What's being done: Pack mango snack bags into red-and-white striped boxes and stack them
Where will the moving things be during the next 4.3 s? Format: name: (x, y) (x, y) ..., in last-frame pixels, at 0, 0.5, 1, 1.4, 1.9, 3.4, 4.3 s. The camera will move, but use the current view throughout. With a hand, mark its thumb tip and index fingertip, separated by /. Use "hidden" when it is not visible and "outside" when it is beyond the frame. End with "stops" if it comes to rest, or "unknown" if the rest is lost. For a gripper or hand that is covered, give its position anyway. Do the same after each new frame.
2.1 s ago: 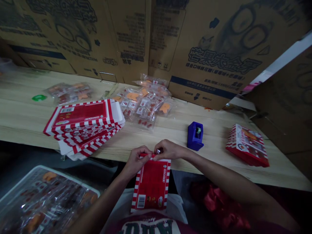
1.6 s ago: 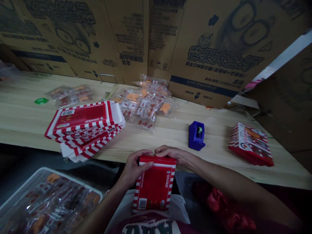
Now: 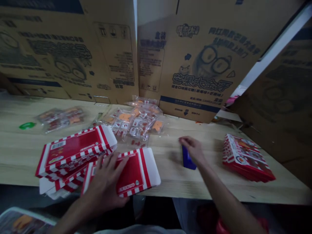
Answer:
red-and-white striped box: (122, 173) (121, 183) (121, 187) (117, 181) (120, 185) (141, 207) (140, 211)
clear mango snack bag: (141, 126) (141, 126) (131, 125) (164, 159) (162, 177) hidden hidden
left hand: (122, 189)/(127, 158) (128, 190)/(123, 167) (126, 194)/(122, 171) (125, 190)/(120, 165) (126, 198)/(127, 169) (131, 190)/(127, 170) (134, 179)/(130, 187)
right hand: (182, 142)/(181, 142) (131, 144)/(132, 139) (128, 115)/(128, 114) (160, 141)/(155, 134) (152, 167)/(141, 164) (153, 180)/(155, 167) (153, 176)/(156, 181)

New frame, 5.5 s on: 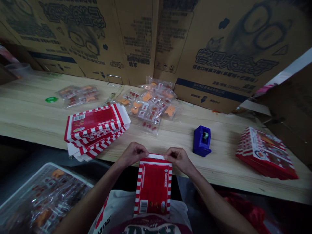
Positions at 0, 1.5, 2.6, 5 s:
red-and-white striped box: (154, 186) (157, 180) (155, 191) (271, 144)
red-and-white striped box: (96, 121) (96, 121) (96, 121) (127, 147)
left hand: (150, 155)/(149, 158) (151, 157)/(150, 155) (155, 160)/(155, 162) (126, 157)/(130, 131)
right hand: (163, 156)/(166, 160) (209, 154)/(206, 155) (159, 165)/(163, 161) unknown

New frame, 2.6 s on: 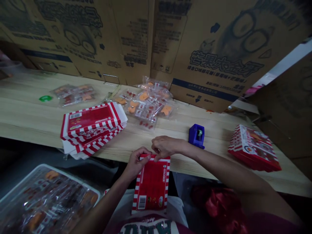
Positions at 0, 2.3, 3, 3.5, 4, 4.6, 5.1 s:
red-and-white striped box: (152, 184) (256, 139) stops
red-and-white striped box: (92, 119) (124, 145) (133, 161) (130, 154) (132, 155) (133, 154) (143, 159)
clear mango snack bag: (143, 109) (143, 109) (140, 115) (171, 137) (164, 145) (156, 147) hidden
left hand: (151, 155)/(152, 157) (123, 153)/(127, 128) (129, 167)/(132, 147) (131, 164)/(130, 141) (136, 167)/(137, 142) (136, 168)/(137, 143) (146, 160)/(135, 139)

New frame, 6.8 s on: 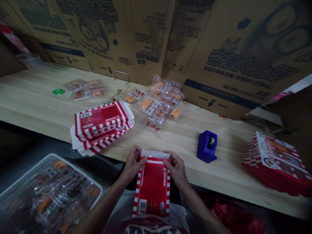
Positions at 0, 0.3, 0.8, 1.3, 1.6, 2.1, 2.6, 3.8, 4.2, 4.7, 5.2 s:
red-and-white striped box: (153, 185) (152, 187) (154, 187) (156, 185) (156, 186) (156, 186) (156, 187) (158, 188) (157, 190) (159, 194) (155, 190)
left hand: (147, 157)/(144, 153) (147, 158)/(149, 161) (151, 154)/(149, 160) (152, 160)/(152, 152) (152, 155)/(153, 155) (153, 160)/(155, 155) (151, 160)/(153, 159) (158, 161)/(155, 159) (158, 164)/(155, 161) (161, 166)/(158, 163) (156, 165)/(154, 162)
right hand: (163, 159)/(164, 154) (165, 159)/(162, 163) (166, 157)/(168, 161) (169, 161)/(168, 157) (168, 158)/(169, 159) (168, 162)/(169, 162) (166, 163)/(166, 162) (208, 162)/(209, 165) (209, 162)/(210, 167) (171, 167)/(175, 164) (159, 171)/(159, 158)

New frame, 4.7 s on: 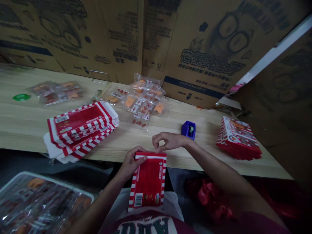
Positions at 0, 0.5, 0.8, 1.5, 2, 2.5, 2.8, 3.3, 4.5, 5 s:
red-and-white striped box: (148, 181) (146, 180) (147, 180) (153, 154) (230, 124) (239, 128) (244, 131) stops
red-and-white striped box: (81, 120) (81, 120) (81, 120) (81, 120) (82, 120) (83, 120) (113, 142) (121, 153) (122, 155) (127, 155)
clear mango snack bag: (158, 108) (158, 108) (158, 108) (158, 108) (158, 108) (158, 108) (158, 108) (163, 102) (151, 145) hidden
left hand: (148, 156)/(146, 154) (144, 156)/(142, 154) (146, 157)/(144, 155) (160, 178)/(173, 164) unknown
right hand: (156, 154)/(161, 152) (147, 161)/(146, 150) (147, 159)/(152, 155) (168, 142)/(161, 143) (248, 132)/(246, 129) unknown

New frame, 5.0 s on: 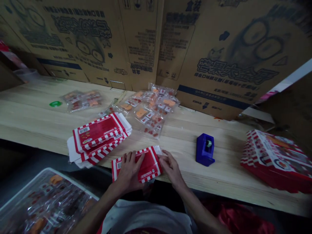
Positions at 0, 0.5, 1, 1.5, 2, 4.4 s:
red-and-white striped box: (136, 166) (152, 186) (151, 195) (147, 197) (145, 201) (151, 198)
left hand: (143, 180)/(144, 153) (148, 172)/(141, 152) (148, 177)/(145, 168) (140, 166)/(136, 161) (140, 169)/(142, 170) (149, 166)/(148, 166)
right hand: (160, 160)/(161, 154) (168, 166)/(174, 161) (165, 169)/(165, 171) (158, 167)/(159, 166) (156, 170)/(157, 170) (208, 166)/(203, 169)

